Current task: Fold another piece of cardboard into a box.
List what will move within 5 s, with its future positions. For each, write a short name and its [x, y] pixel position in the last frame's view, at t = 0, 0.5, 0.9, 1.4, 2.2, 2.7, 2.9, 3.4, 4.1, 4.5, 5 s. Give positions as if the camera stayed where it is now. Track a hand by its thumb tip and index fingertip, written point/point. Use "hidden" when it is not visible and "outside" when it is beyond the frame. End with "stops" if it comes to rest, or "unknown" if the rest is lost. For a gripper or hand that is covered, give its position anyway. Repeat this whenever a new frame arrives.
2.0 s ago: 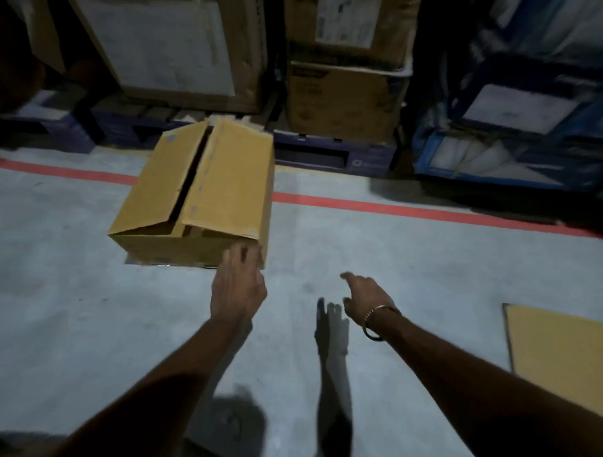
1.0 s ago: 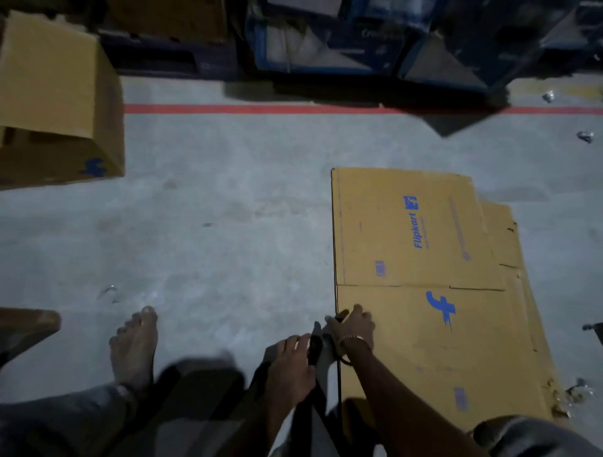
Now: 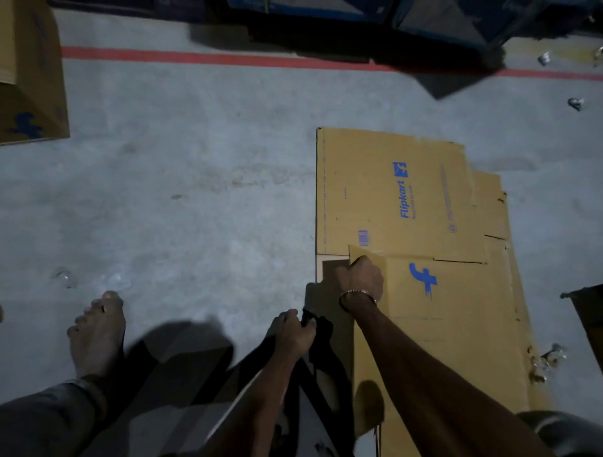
large brown Flipkart cardboard box: [410, 264] [360, 250] [231, 145] [33, 226] [58, 165] [73, 203] [72, 192] [139, 166] [116, 174] [137, 151] [124, 146]
left hand: [313, 318]/[296, 308] [261, 250]/[251, 254] [34, 126]/[38, 144] outside outside outside outside outside/[287, 423] [170, 321]/[188, 245] [164, 304]/[180, 239] [157, 294]/[170, 234]
right hand: [344, 272]/[357, 270] [361, 201]/[350, 209] [380, 135]/[378, 115] [412, 264]/[411, 263] [368, 138]/[375, 123] [441, 185]/[433, 183] [448, 134]/[425, 182] [474, 119]/[452, 178] [361, 159]/[378, 107] [141, 47]/outside [112, 28]/outside

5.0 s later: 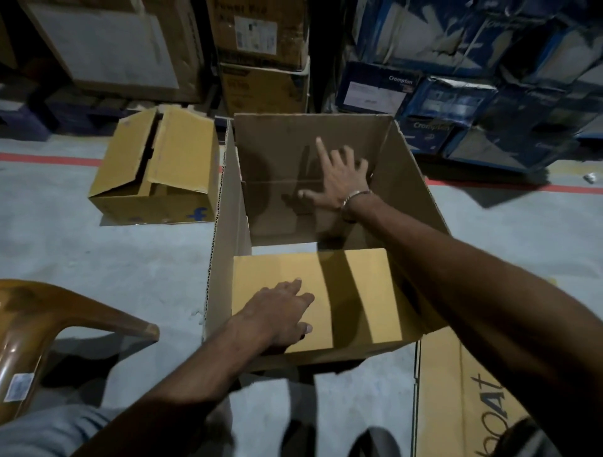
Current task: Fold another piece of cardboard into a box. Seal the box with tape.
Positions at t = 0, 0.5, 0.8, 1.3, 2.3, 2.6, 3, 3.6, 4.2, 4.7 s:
large brown Flipkart cardboard box: [316, 250] [316, 248] [313, 254] [315, 257] [328, 268] [319, 273] [315, 273] [315, 278] stops
left hand: [312, 325]/[314, 293] [304, 329]/[312, 286] [299, 332]/[309, 290] [312, 277]/[307, 239] [317, 322]/[311, 284] [316, 323]/[312, 285] [313, 323]/[243, 277] [311, 334]/[250, 283] [300, 301]/[250, 255] outside
right hand: [304, 192]/[324, 141] [324, 164]/[324, 115] [326, 217]/[320, 202] [311, 250]/[318, 229] [440, 256]/[451, 242] [372, 288]/[379, 273] [347, 308]/[404, 276] [339, 319]/[402, 291] [319, 288]/[360, 265] outside

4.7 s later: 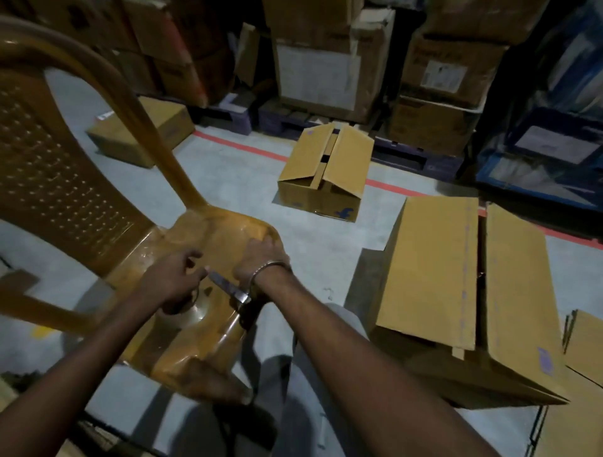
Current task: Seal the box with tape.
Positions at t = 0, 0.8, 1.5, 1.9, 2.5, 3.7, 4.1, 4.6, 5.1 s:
roll of clear tape: [184, 304] [182, 299] [332, 246] [454, 291] [477, 297] [482, 316] [488, 313] stops
metal utility knife: [229, 286] [232, 287] [377, 251] [510, 297] [522, 307] [519, 330] stops
left hand: [211, 266]/[200, 257] [203, 305]/[207, 292] [357, 233]/[356, 227] [469, 272]/[470, 269] [490, 291]/[492, 274] [498, 307]/[483, 284] [503, 313]/[493, 308] [505, 307]/[495, 310] [500, 314]/[494, 315]
right hand: [225, 266]/[250, 253] [234, 291]/[238, 280] [390, 263]/[382, 260] [536, 314]/[518, 299] [539, 320]/[534, 313] [494, 298]/[490, 294] [499, 293]/[493, 293] [503, 291]/[496, 291] [498, 294]/[495, 293]

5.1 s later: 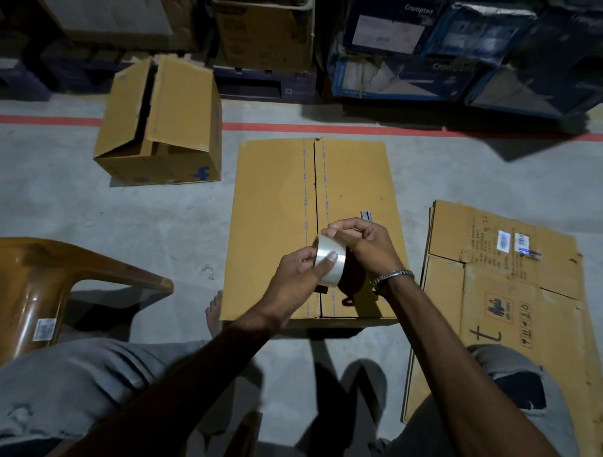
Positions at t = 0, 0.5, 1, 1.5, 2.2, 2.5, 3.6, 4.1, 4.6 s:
roll of clear tape: [329, 261] [326, 240] [329, 228] [323, 237] [326, 222] [322, 213] [324, 221] stops
left hand: [333, 256]/[333, 257] [339, 247]/[334, 238] [338, 231]/[336, 229] [335, 235]/[331, 235] [335, 232]/[330, 223] [329, 216]/[328, 217] [328, 230]/[328, 228] unknown
right hand: [331, 233]/[332, 230] [322, 207]/[325, 206] [326, 192]/[329, 191] [327, 189]/[327, 182] [319, 175]/[325, 172] [314, 156]/[318, 154] [312, 134]/[317, 134] unknown

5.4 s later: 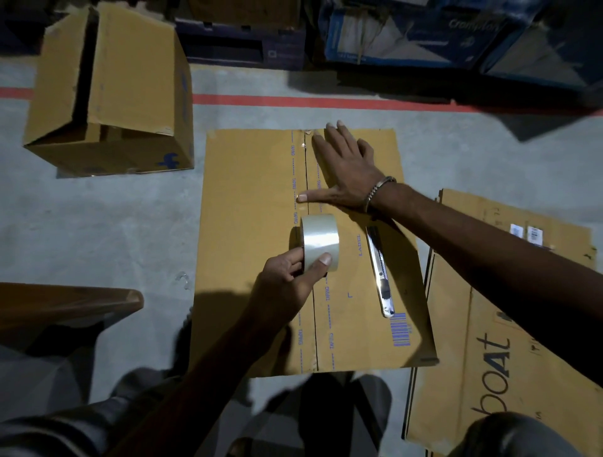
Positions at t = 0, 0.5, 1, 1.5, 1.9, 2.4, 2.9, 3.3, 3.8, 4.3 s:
roll of clear tape: [319, 242] [318, 275] [327, 299] [326, 314] [327, 368] [333, 422] [328, 438] [331, 420] [327, 427] [324, 440]
left hand: [326, 256]/[324, 250] [323, 276]/[326, 273] [337, 297]/[338, 292] [336, 318]/[335, 317] [335, 368]/[338, 362] [342, 411]/[353, 430] [324, 423]/[337, 447] [330, 414]/[335, 411] [327, 420]/[330, 409] [323, 421]/[327, 422]
right hand: [301, 197]/[320, 135] [300, 204]/[322, 141] [303, 239]/[320, 175] [328, 253]/[325, 207] [307, 273]/[325, 215] [308, 291]/[322, 235] [308, 291]/[322, 235] [311, 333]/[318, 269] [319, 383]/[316, 316] [319, 381]/[319, 319]

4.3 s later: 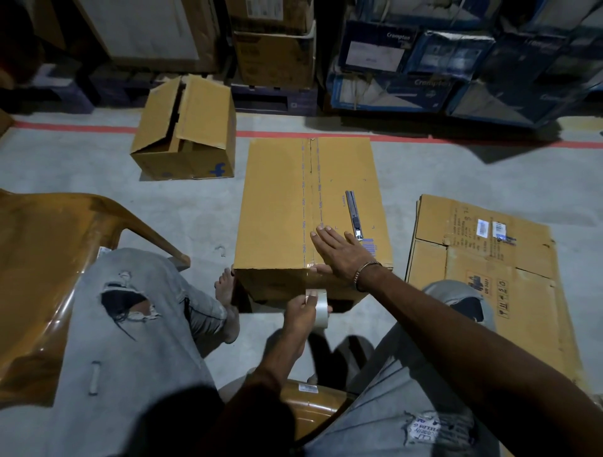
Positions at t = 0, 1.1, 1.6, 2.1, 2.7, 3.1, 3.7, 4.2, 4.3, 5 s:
roll of clear tape: [317, 308] [315, 300] [316, 304] [316, 306] [315, 306] [315, 305] [314, 305] [303, 309] stops
metal utility knife: [353, 214] [365, 224] [339, 283] [325, 293] [323, 293] [329, 291] [328, 293] [364, 294] [339, 274] [319, 249]
left hand: [316, 292]/[319, 301] [315, 289]/[311, 284] [319, 286]/[315, 284] [317, 288]/[315, 288] [318, 286]/[315, 285] [317, 285]/[316, 284] [316, 285]/[316, 284] [304, 291]/[304, 291] [303, 292]/[304, 292] [298, 289]/[298, 290]
right hand: [314, 266]/[315, 232] [356, 242]/[358, 235] [355, 284]/[354, 276] [347, 281]/[343, 273] [347, 277]/[337, 269] [348, 277]/[351, 271] [351, 277]/[359, 273] [368, 284]/[374, 282] [355, 268]/[355, 275] [313, 263]/[340, 253]

